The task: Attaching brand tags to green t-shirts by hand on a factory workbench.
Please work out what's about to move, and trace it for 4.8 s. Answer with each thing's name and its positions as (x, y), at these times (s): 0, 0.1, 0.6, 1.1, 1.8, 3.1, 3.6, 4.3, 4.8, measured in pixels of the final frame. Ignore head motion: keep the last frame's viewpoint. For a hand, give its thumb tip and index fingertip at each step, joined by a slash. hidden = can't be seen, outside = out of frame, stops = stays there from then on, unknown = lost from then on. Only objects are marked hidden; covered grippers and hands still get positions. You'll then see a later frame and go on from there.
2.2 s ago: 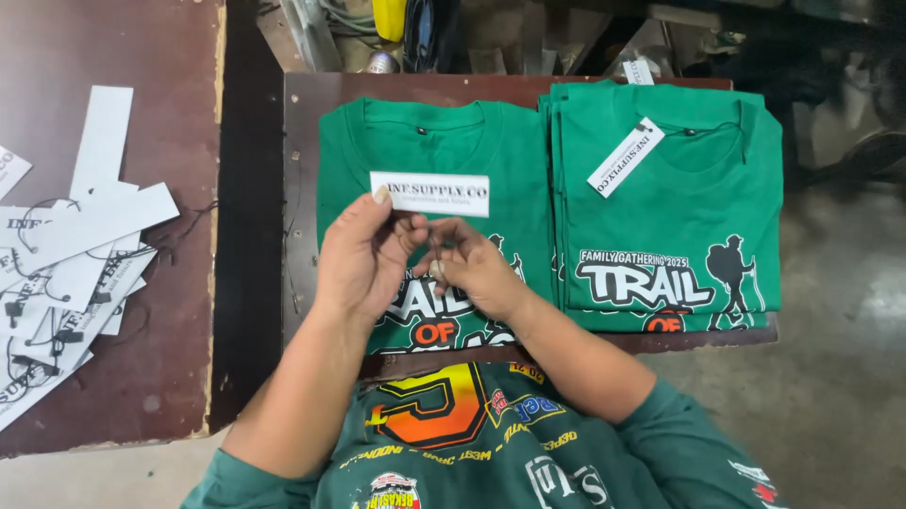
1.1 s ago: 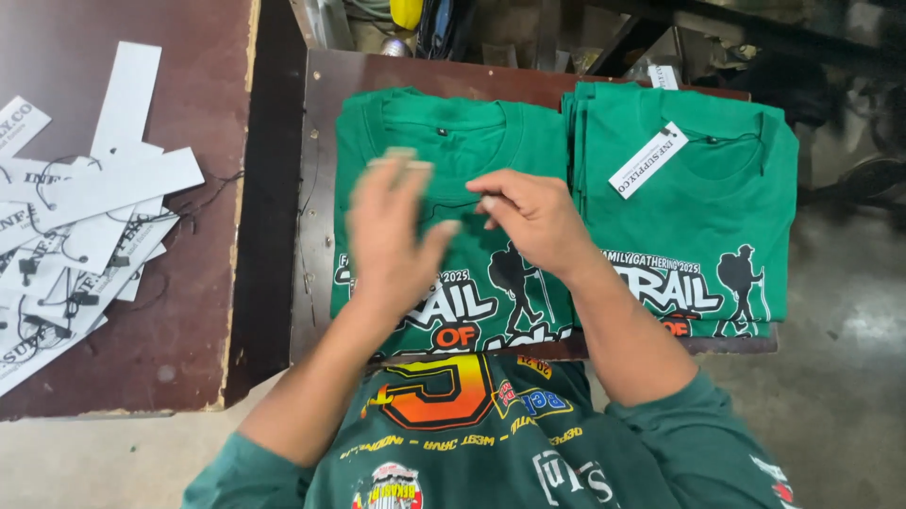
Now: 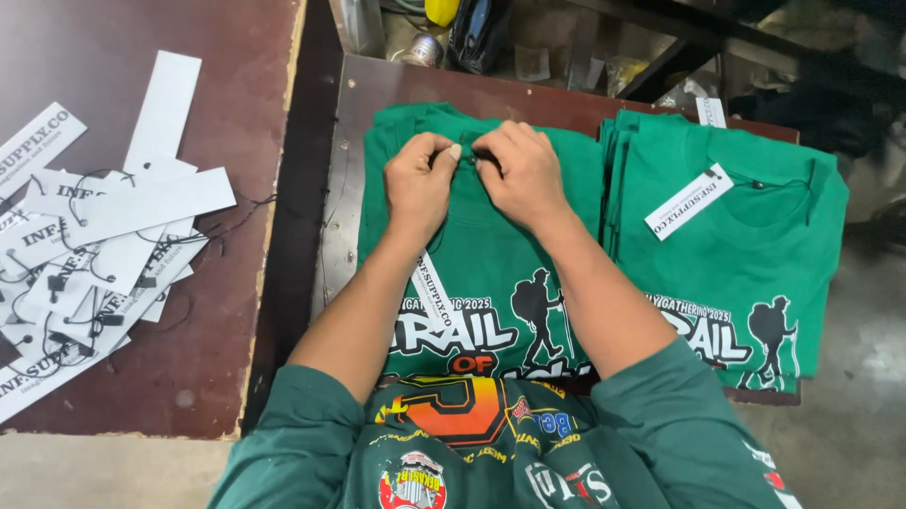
right hand: (475, 160)/(478, 151) (475, 163)/(477, 155) (479, 148)/(485, 152) (478, 147)/(485, 148) (474, 155)/(484, 160) outside (482, 161)/(478, 145) (478, 146)/(483, 150) (489, 171)/(498, 154)

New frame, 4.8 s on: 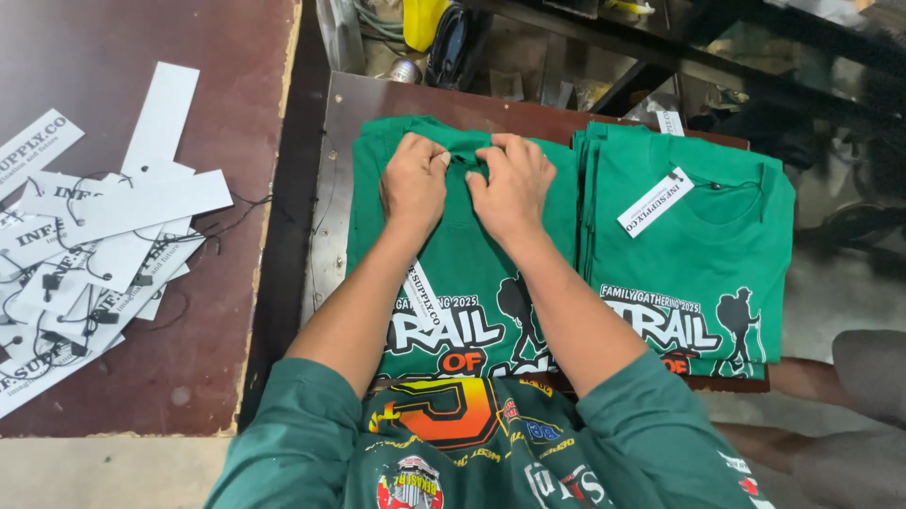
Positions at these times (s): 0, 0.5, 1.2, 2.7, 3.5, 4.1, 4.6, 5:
white brand tag with black string: (425, 297) (422, 293) (417, 295) (422, 296) (463, 253) (456, 297) (425, 285) (427, 282)
left hand: (443, 158)/(443, 158) (439, 152)/(441, 154) (436, 160)/(438, 163) (440, 157)/(441, 160) (548, 176)/(552, 179) (490, 161)/(498, 159) (434, 155)/(439, 156) (433, 148)/(434, 150)
right hand: (473, 176)/(482, 160) (464, 176)/(470, 159) (467, 168)/(474, 168) (469, 169)/(472, 160) (900, 228)/outside (767, 195)/(839, 161) (469, 183)/(470, 163) (470, 171)/(470, 169)

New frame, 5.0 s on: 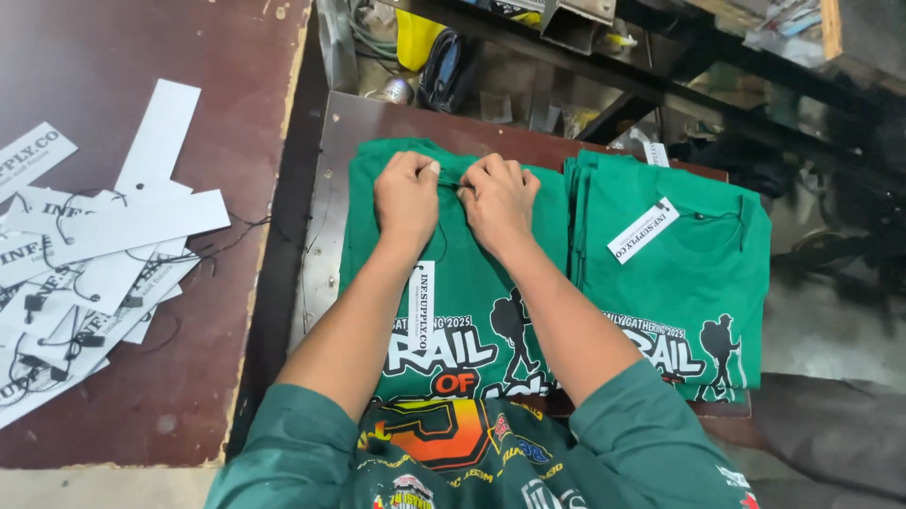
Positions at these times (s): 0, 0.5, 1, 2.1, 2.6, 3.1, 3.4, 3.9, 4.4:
white brand tag with black string: (422, 298) (422, 307) (420, 306) (423, 303) (433, 313) (431, 326) (431, 325) (429, 317) (426, 304)
pile of white brand tags: (82, 283) (82, 283) (82, 283) (82, 283) (82, 283) (133, 291) (176, 308) (145, 325) (155, 312)
left hand: (432, 167)/(433, 169) (441, 175)/(438, 177) (441, 174)/(437, 179) (439, 175)/(439, 176) (446, 167)/(444, 168) (446, 176)/(441, 169) (445, 176)/(441, 176) (448, 176)/(442, 171) (439, 174)/(441, 177)
right hand: (466, 190)/(466, 188) (465, 187)/(471, 189) (465, 185)/(471, 187) (465, 193)/(469, 189) (173, 295)/(142, 213) outside (57, 373)/(11, 295) (74, 270)/(20, 212) (495, 261)/(461, 236)

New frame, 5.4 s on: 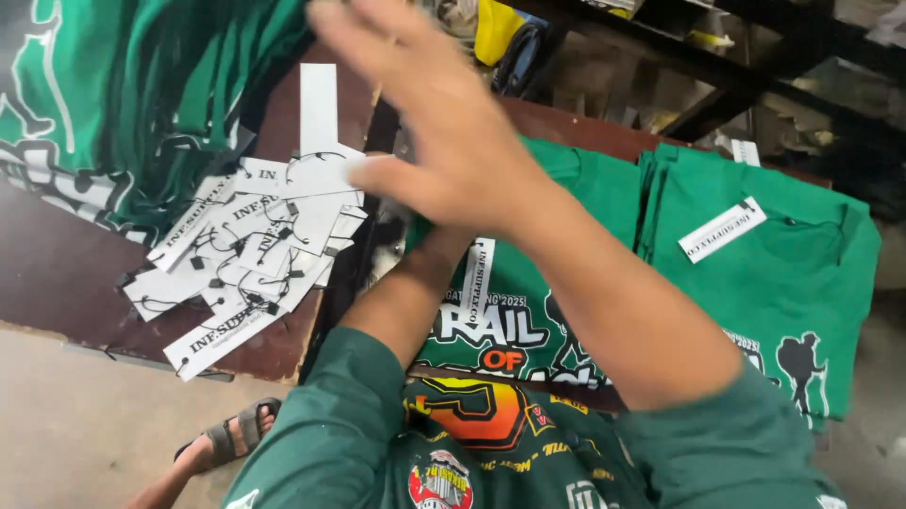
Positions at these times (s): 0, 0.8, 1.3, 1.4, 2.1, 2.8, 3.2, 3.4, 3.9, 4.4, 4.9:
left hand: (502, 150)/(501, 140) (502, 151)/(501, 155) (495, 147)/(496, 149) (494, 146)/(496, 148) (506, 142)/(506, 145) (505, 149)/(507, 150) (506, 155)/(503, 156) stops
right hand: (357, 178)/(328, 21) (528, 177)/(532, 167) (528, 158)/(534, 157) (530, 150)/(539, 150) (534, 182)/(542, 165) (528, 167)/(538, 167) stops

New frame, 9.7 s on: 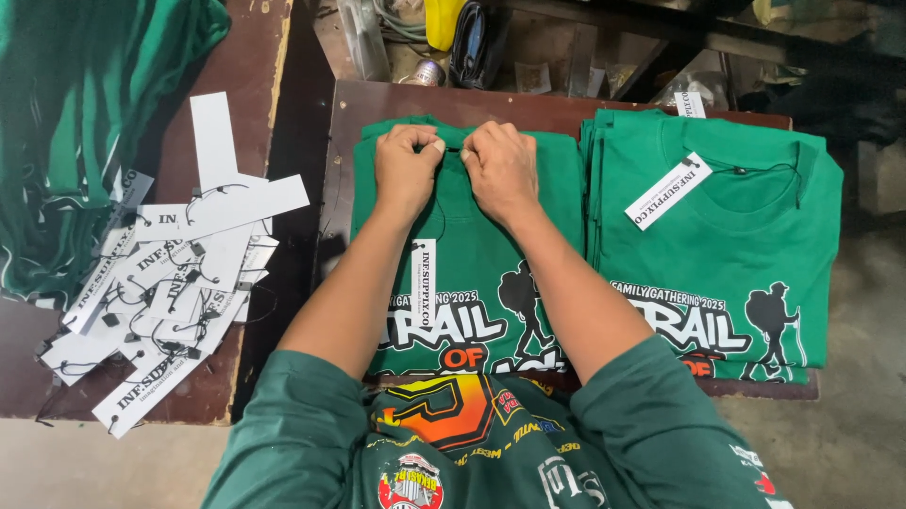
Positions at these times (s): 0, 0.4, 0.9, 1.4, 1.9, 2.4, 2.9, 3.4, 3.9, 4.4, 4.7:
white brand tag with black string: (423, 283) (423, 283) (424, 283) (424, 283) (424, 283) (424, 282) (427, 240) (492, 171) (486, 174) stops
left hand: (441, 147)/(438, 149) (443, 149)/(440, 150) (437, 144)/(438, 143) (445, 152)/(442, 153) (448, 147)/(447, 148) (449, 147)/(448, 149) (457, 143)/(460, 136) (458, 125)/(455, 130) (462, 223)/(428, 178) (450, 246)/(408, 186) (445, 248)/(398, 198)
right hand: (462, 154)/(471, 156) (461, 154)/(470, 158) (461, 153)/(470, 158) (461, 154)/(470, 159) (462, 151)/(462, 149) (461, 149)/(462, 151) (566, 151)/(571, 146) (619, 193)/(622, 198) (622, 198)/(618, 193) (494, 239)/(531, 186) (504, 237)/(555, 187)

